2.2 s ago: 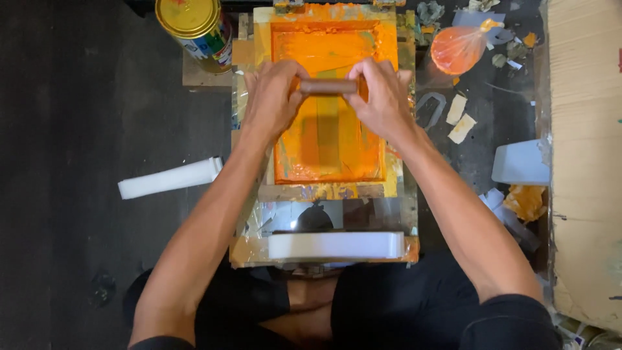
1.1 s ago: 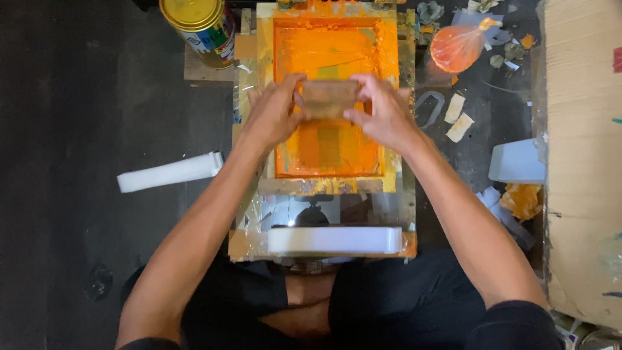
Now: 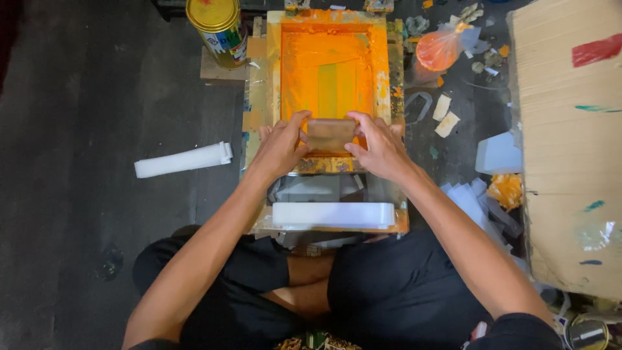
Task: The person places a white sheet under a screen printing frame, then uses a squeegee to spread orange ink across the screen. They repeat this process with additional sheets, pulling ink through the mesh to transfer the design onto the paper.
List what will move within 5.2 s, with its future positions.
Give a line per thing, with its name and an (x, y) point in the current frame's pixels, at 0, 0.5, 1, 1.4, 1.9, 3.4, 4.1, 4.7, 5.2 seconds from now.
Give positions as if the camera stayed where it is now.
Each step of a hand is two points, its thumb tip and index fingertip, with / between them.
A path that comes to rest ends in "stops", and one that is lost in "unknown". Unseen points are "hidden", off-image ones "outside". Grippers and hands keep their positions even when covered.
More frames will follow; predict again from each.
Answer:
wooden squeegee: (330, 133) (328, 67) (329, 138) (329, 139) (327, 135) (328, 149) (327, 121) (326, 96) (329, 144)
left hand: (307, 146)/(310, 117) (306, 71)/(308, 68) (300, 144)/(308, 131) (311, 149)/(303, 134) (311, 147)/(303, 132) (303, 151)/(306, 141) (304, 129)/(304, 120) (297, 99)/(302, 95) (308, 156)/(307, 136)
right hand: (348, 147)/(349, 117) (342, 74)/(346, 60) (352, 145)/(349, 130) (342, 149)/(350, 123) (343, 145)/(351, 123) (353, 153)/(348, 144) (340, 135)/(346, 107) (347, 97)/(344, 87) (348, 154)/(349, 137)

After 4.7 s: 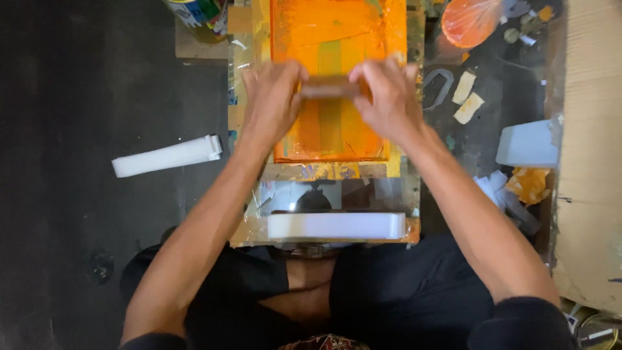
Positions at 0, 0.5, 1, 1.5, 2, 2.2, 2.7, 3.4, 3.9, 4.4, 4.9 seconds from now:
wooden squeegee: (329, 88) (335, 178) (333, 104) (331, 98) (332, 179) (331, 166) (328, 50) (334, 178) (332, 137) (333, 73) (336, 181)
left hand: (294, 93)/(300, 89) (308, 163)/(307, 141) (306, 118)/(309, 92) (294, 102)/(304, 95) (300, 164)/(304, 142) (302, 161)/(307, 131) (291, 60)/(295, 54) (303, 160)/(301, 149) (302, 140)/(301, 121) (300, 82)/(305, 68) (307, 165)/(303, 146)
right hand: (355, 88)/(352, 79) (355, 162)/(358, 141) (347, 116)/(354, 88) (352, 102)/(350, 87) (353, 163)/(355, 146) (350, 158)/(349, 131) (346, 66)/(352, 42) (357, 160)/(355, 144) (348, 140)/(348, 108) (354, 80)/(351, 67) (350, 165)/(353, 146)

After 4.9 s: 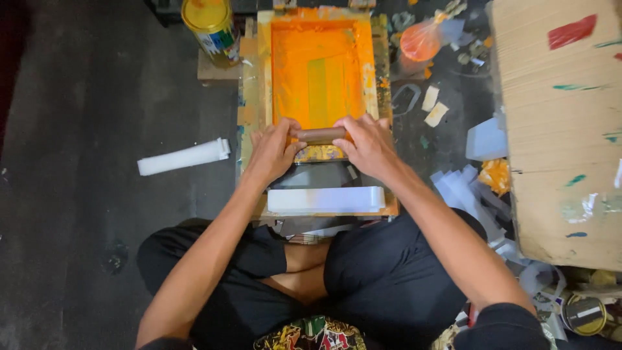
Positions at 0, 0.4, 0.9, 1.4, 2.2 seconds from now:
wooden squeegee: (320, 135) (366, 114) (370, 119) (367, 122) (392, 13)
orange-inked screen printing frame: (317, 84) (317, 84) (317, 84) (315, 84) (319, 27)
left hand: (301, 148)/(297, 131) (277, 131)/(257, 111) (277, 137)/(258, 116) (281, 163)/(253, 122) (247, 52)/(200, 6)
right hand: (336, 144)/(337, 127) (363, 129)/(378, 125) (365, 129)/(379, 141) (385, 120)/(383, 144) (347, 161)/(346, 156)

